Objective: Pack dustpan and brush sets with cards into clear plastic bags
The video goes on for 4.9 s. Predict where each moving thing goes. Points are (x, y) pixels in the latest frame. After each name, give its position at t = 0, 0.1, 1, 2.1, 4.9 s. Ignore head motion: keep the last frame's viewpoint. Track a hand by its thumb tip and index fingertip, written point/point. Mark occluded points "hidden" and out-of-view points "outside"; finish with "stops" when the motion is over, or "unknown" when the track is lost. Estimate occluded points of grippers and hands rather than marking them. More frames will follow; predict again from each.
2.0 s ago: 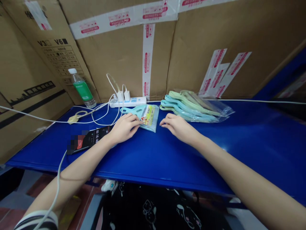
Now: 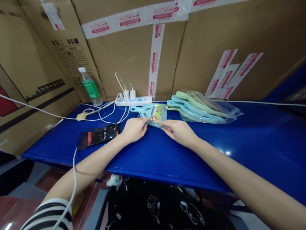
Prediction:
left hand: (144, 124)/(148, 122) (144, 124)/(147, 123) (143, 121)/(140, 127) (143, 124)/(139, 131) (144, 128)/(148, 130)
right hand: (163, 128)/(159, 130) (161, 128)/(158, 129) (158, 129)/(160, 129) (163, 116)/(161, 115) unknown

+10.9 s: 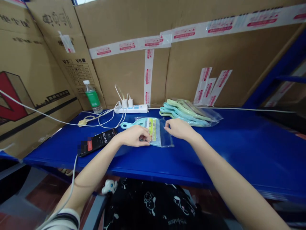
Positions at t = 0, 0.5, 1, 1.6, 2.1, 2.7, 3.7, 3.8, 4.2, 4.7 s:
light blue hand brush: (147, 129) (143, 135) (146, 137) (145, 130) (145, 130) (146, 128) (146, 138) (146, 139) (146, 142) (147, 134)
light blue dustpan: (151, 134) (147, 140) (149, 143) (148, 133) (148, 132) (147, 131) (148, 142) (148, 143) (149, 144) (151, 136)
colorful printed card: (152, 129) (149, 134) (151, 132) (153, 127) (154, 127) (152, 125) (163, 115) (157, 113) (139, 118) (140, 118)
clear plastic bag: (157, 133) (155, 139) (156, 139) (157, 138) (157, 138) (157, 136) (154, 140) (154, 142) (153, 146) (154, 138)
left hand: (149, 144)/(146, 147) (142, 125)/(138, 130) (152, 137)/(151, 137) (156, 145)/(161, 147) (152, 146)/(159, 152) (159, 141)/(157, 143) (136, 129)/(139, 126) (137, 129)/(140, 127) (135, 127)/(137, 125) (136, 123)/(136, 124)
right hand: (166, 129)/(164, 131) (156, 129)/(160, 136) (154, 128)/(158, 132) (160, 128)/(157, 131) (161, 129)/(160, 132) (155, 129)/(152, 128) (164, 116)/(157, 105) (159, 114)/(151, 100) (142, 115)/(136, 111) (161, 132)/(165, 135)

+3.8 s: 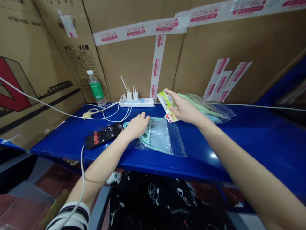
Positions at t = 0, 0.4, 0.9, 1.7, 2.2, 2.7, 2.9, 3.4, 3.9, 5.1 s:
light blue hand brush: (153, 134) (152, 135) (155, 128) (156, 127) (162, 131) (168, 126) (169, 118) (173, 116) (169, 127) (169, 129)
light blue dustpan: (155, 137) (156, 139) (158, 131) (157, 129) (162, 135) (166, 129) (168, 121) (172, 119) (167, 129) (163, 119)
colorful printed card: (169, 106) (147, 111) (151, 111) stops
clear plastic bag: (162, 137) (161, 141) (161, 133) (160, 131) (164, 134) (166, 130) (163, 122) (143, 114) (92, 102) (103, 110)
left hand: (144, 123)/(146, 121) (142, 121)/(143, 119) (143, 117)/(142, 118) (141, 114)/(141, 114) (143, 115)/(144, 112) (140, 113)/(144, 115) (142, 109)/(141, 109) (125, 111)/(127, 100) (80, 110)/(87, 103) (147, 132)/(146, 131)
right hand: (168, 108)/(161, 92) (148, 109)/(142, 105) (170, 126)/(174, 130) (163, 125)/(168, 124) (166, 125)/(164, 118) (174, 119)/(169, 110) (176, 115)/(173, 107) (179, 113)/(177, 106) (174, 121)/(167, 113) (166, 138)/(170, 142)

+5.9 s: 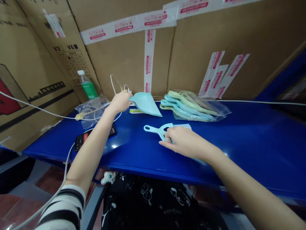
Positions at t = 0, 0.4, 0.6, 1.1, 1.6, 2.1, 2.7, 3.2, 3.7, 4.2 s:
light blue hand brush: (167, 133) (169, 127) (169, 125) (172, 138) stops
light blue dustpan: (145, 103) (160, 104) (159, 104) (156, 102) stops
green brush with gray bristles: (191, 100) (191, 100) (191, 100) (193, 100) (182, 101) (149, 121) (145, 129) (131, 137) (123, 143) (142, 132)
light green dustpan: (193, 103) (193, 103) (193, 103) (193, 103) (183, 105) (150, 124) (147, 132) (133, 140) (125, 146) (144, 135)
colorful printed card: hidden hidden hidden (198, 101) (189, 100) (156, 119) (162, 127) (169, 116) (143, 111) (139, 111)
clear plastic bag: (200, 102) (200, 102) (200, 102) (198, 102) (188, 103) (152, 124) (150, 132) (137, 141) (127, 146) (143, 134)
left hand: (131, 103)/(133, 100) (146, 101)/(150, 99) (146, 101)/(150, 99) (180, 97)/(183, 91) (163, 99)/(169, 93) (128, 121)/(135, 115) (125, 127)/(134, 120) (108, 134)/(119, 128) (97, 142)/(109, 135) (117, 131)/(126, 124)
right hand: (160, 141)/(173, 147) (155, 136)/(164, 141) (154, 134)/(160, 136) (210, 105)/(206, 106) (198, 102)/(194, 107) (161, 121)/(167, 127) (157, 128)/(155, 113) (166, 115)/(161, 107) (139, 107)/(135, 107) (153, 127)/(154, 124)

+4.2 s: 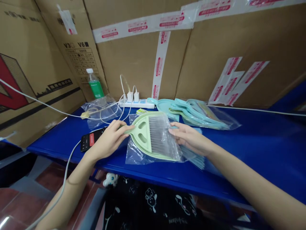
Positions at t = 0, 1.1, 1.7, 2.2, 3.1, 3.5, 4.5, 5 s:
green brush with gray bristles: (152, 135) (162, 127) (164, 128) (168, 130) (176, 128) (182, 131) (182, 140) (182, 140)
light green dustpan: (154, 139) (164, 132) (169, 132) (176, 122) (157, 101) (159, 102) (171, 107) (170, 108)
clear plastic bag: (156, 139) (102, 109) (107, 107) stops
left hand: (126, 133)/(135, 127) (99, 119)/(105, 116) (150, 132)/(150, 121) (158, 135)/(162, 122) (143, 97)/(147, 95) (145, 95)/(149, 96) (157, 101)/(165, 102) (193, 106)/(194, 101)
right hand: (164, 131)/(165, 128) (173, 128)/(170, 120) (183, 119)/(178, 112) (161, 145)/(175, 147) (177, 133)/(179, 138) (178, 136)/(180, 141) (213, 114)/(213, 117) (218, 114)/(217, 113)

